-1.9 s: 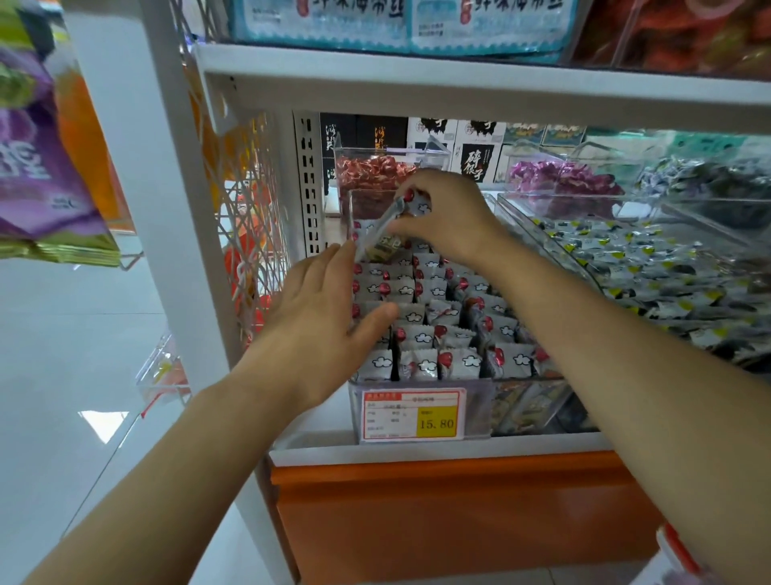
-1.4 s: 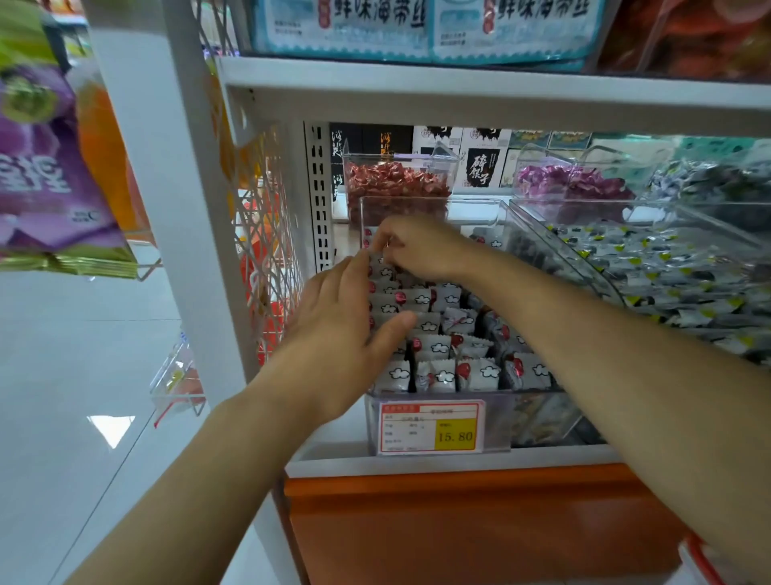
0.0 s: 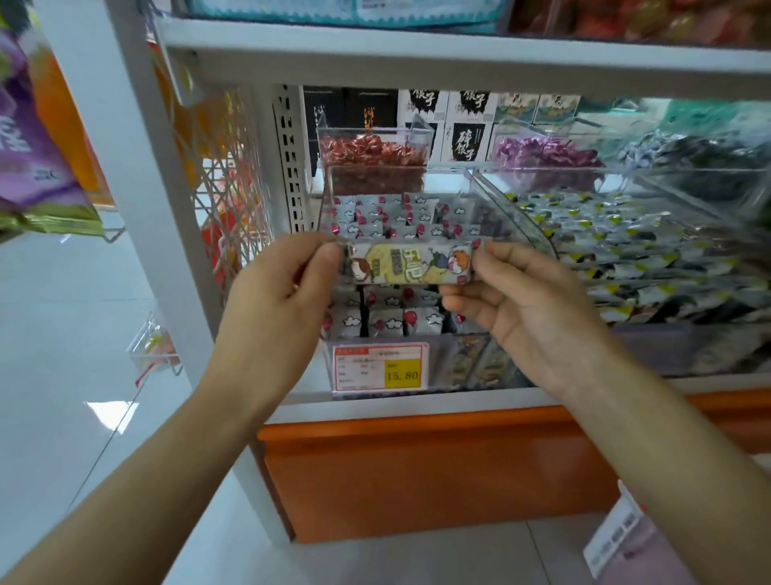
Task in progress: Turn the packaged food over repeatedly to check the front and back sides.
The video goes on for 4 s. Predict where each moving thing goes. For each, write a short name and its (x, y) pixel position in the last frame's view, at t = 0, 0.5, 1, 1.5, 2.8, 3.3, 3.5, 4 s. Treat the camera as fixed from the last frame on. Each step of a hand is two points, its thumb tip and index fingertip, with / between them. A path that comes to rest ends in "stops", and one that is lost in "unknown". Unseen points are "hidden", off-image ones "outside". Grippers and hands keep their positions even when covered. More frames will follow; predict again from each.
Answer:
silver and yellow cartoon snack bar: (406, 263) (403, 250) (428, 262) (428, 290) (408, 286) (393, 255) (410, 223) (359, 195)
left hand: (332, 243)/(348, 269) (326, 244)/(347, 268) (360, 263)/(372, 261) (392, 296)/(407, 246) (371, 269)/(392, 240) (342, 236)/(356, 235) (365, 227)/(336, 191) (362, 256)/(327, 198)
right hand: (470, 255)/(461, 256) (473, 261)/(469, 246) (465, 269)/(470, 221) (459, 256)/(454, 267) (461, 278)/(447, 286) (426, 281)/(427, 231) (439, 225)/(451, 201) (351, 183)/(361, 170)

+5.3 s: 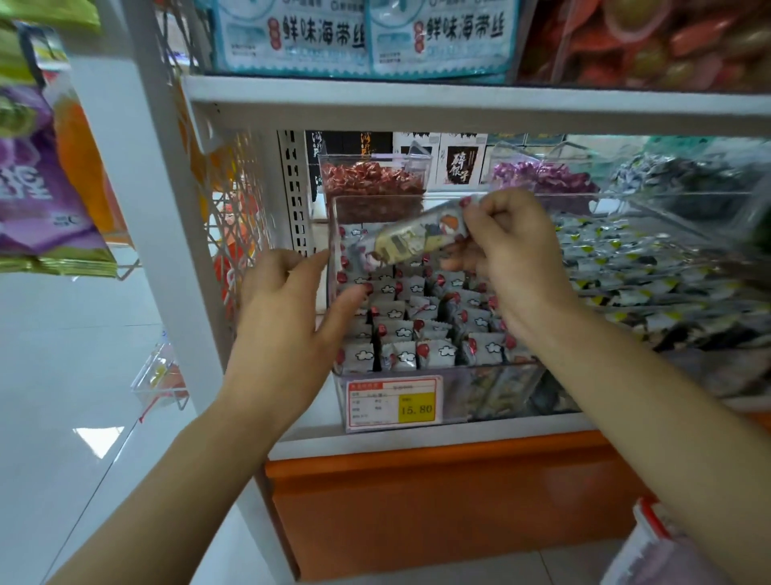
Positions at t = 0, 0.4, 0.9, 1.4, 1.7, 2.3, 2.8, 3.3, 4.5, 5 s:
silver and yellow cartoon snack bar: (413, 238) (440, 300) (412, 298) (444, 305) (436, 306) (437, 335) (432, 344) (434, 321) (436, 207) (375, 213)
left hand: (361, 281)/(327, 236) (367, 296)/(383, 325) (329, 287)/(346, 331) (371, 319)/(380, 322) (390, 309)/(379, 294) (419, 332)/(414, 316) (396, 305)/(394, 341) (417, 313)/(414, 285) (413, 241)/(367, 238) (419, 265)/(379, 258)
right hand: (469, 207)/(474, 215) (503, 284)/(490, 287) (491, 320)/(466, 285) (520, 277)/(508, 287) (478, 308)/(489, 283) (478, 302)/(485, 323) (464, 311)/(473, 330) (491, 301)/(467, 319) (452, 186)/(460, 195) (376, 190)/(389, 183)

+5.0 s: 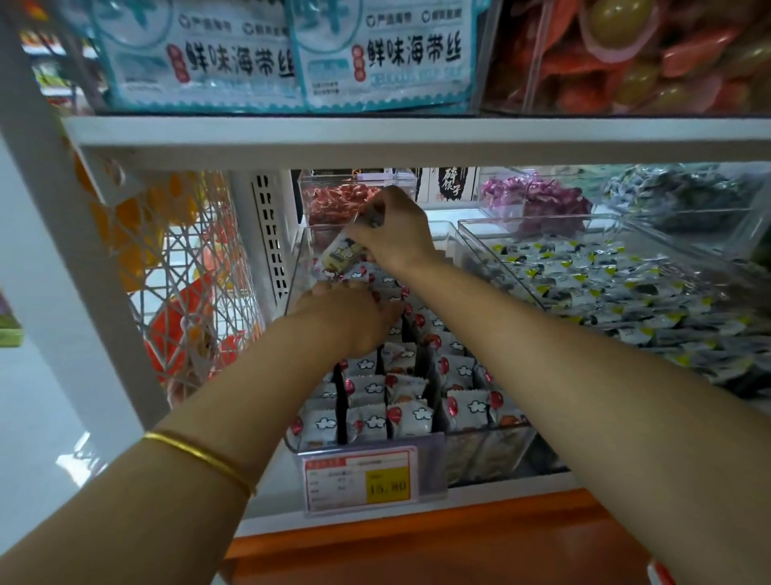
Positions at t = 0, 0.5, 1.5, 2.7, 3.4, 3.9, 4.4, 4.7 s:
silver and yellow cartoon snack bar: (349, 246) (328, 279) hidden hidden hidden hidden hidden hidden
silver and yellow cartoon snack bar: hidden hidden (367, 247) (415, 332) (436, 364) (431, 380) (413, 324) (451, 261)
left hand: (397, 304)/(357, 293) (340, 308)/(293, 251) (323, 308)/(288, 258) (341, 335)/(360, 329) (402, 369)/(402, 335) (382, 363)/(389, 382) (378, 326)/(391, 336) (378, 271)/(380, 299)
right hand: (349, 222)/(363, 214) (323, 270)/(320, 274) (411, 210)/(410, 210) (494, 317)/(474, 306) (467, 320)/(471, 349) (458, 330)/(458, 357) (458, 330)/(444, 290) (464, 256)/(466, 247)

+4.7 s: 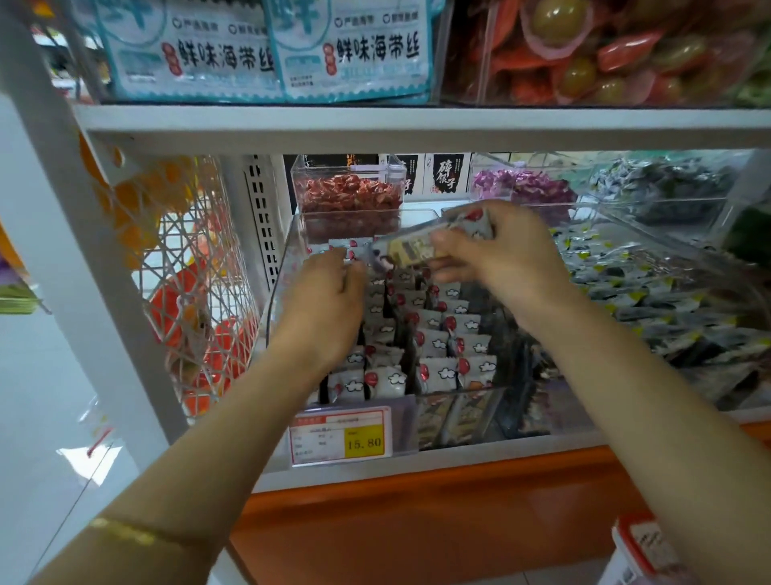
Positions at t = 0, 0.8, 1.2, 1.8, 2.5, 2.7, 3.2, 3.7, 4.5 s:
silver and yellow cartoon snack bar: (424, 242) (369, 205) (325, 233) (314, 242) hidden hidden hidden hidden hidden
silver and yellow cartoon snack bar: (346, 387) (346, 387) (346, 387) (346, 387) (346, 387) (346, 387) (339, 392) (390, 319) (396, 309)
left hand: (358, 252)/(361, 278) (380, 258)/(330, 259) (369, 279)/(345, 256) (353, 305)/(317, 263) (317, 301)/(311, 258) (291, 325)/(295, 270) (313, 360)/(329, 299) (367, 338)/(343, 283) (344, 314)/(347, 315)
right hand: (435, 237)/(438, 229) (368, 195)/(385, 177) (314, 233)/(320, 216) (320, 232)/(316, 232) (371, 273)/(349, 267) (366, 326)/(348, 319) (327, 385)/(329, 381) (449, 267)/(439, 281) (464, 289)/(469, 304)

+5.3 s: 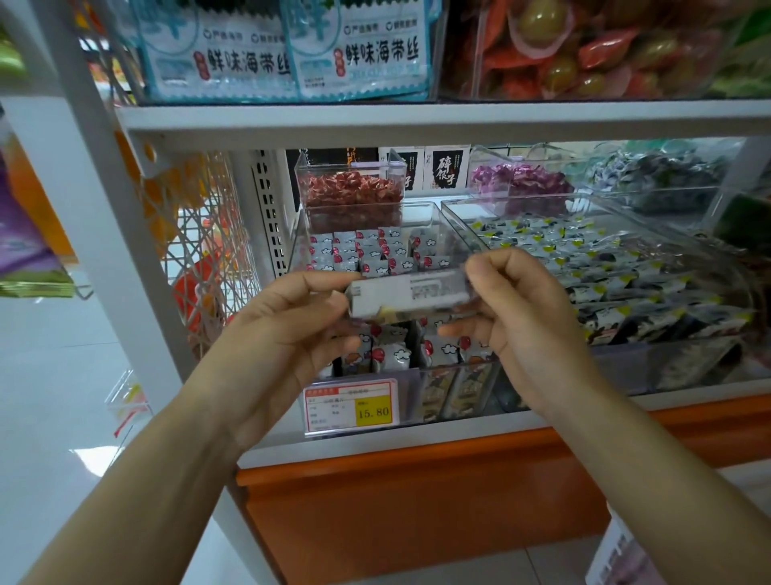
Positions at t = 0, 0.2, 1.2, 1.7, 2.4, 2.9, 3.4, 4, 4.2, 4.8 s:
silver and yellow cartoon snack bar: (410, 293) (408, 300) (401, 329) (400, 291) (377, 334) (351, 363) stops
silver and yellow cartoon snack bar: hidden hidden hidden hidden hidden hidden (352, 335) (387, 278) (403, 282) (366, 282)
left hand: (343, 306)/(365, 286) (354, 307)/(367, 279) (362, 295)/(365, 318) (348, 279)/(355, 251) (325, 330)/(334, 282) (315, 328)/(321, 270) (319, 326)/(325, 275) (327, 303)/(324, 276) (349, 299)/(342, 293) (297, 279)/(296, 294)
right hand: (468, 268)/(465, 283) (453, 278)/(443, 268) (431, 287)/(425, 301) (423, 302)/(429, 243) (359, 337)/(359, 289) (343, 332)/(323, 338) (337, 326)/(336, 321) (428, 232)/(426, 241) (458, 249)/(451, 256) (440, 304)/(427, 267)

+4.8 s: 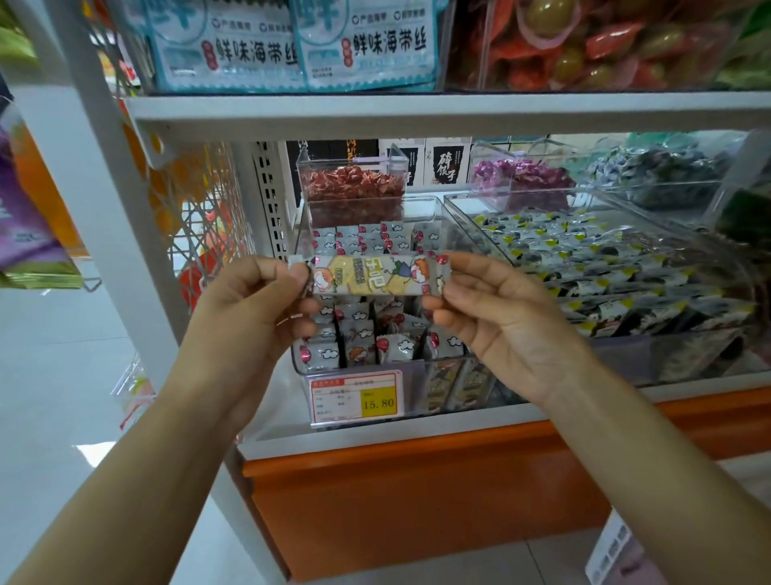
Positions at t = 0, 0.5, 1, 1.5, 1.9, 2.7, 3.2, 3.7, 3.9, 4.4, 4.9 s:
silver and yellow cartoon snack bar: (371, 274) (400, 269) (388, 286) (410, 305) (395, 327) (396, 305) (402, 307) (413, 270) (429, 271) (416, 287) (377, 296)
left hand: (303, 271)/(302, 286) (331, 290)/(330, 280) (344, 291)/(338, 264) (385, 310)/(381, 275) (368, 307)/(361, 319) (387, 327)/(385, 268) (379, 313)/(387, 266) (350, 291)/(330, 240) (360, 326)/(349, 301) (355, 339)/(352, 337) (344, 347)/(342, 346)
right hand: (445, 295)/(432, 258) (468, 270)/(465, 237) (450, 271)/(435, 267) (442, 273)/(443, 291) (424, 286)/(421, 295) (431, 273)/(427, 281) (445, 278)/(437, 290) (446, 260)/(442, 233) (459, 256)/(465, 238) (437, 267)/(446, 255) (368, 280)/(378, 245)

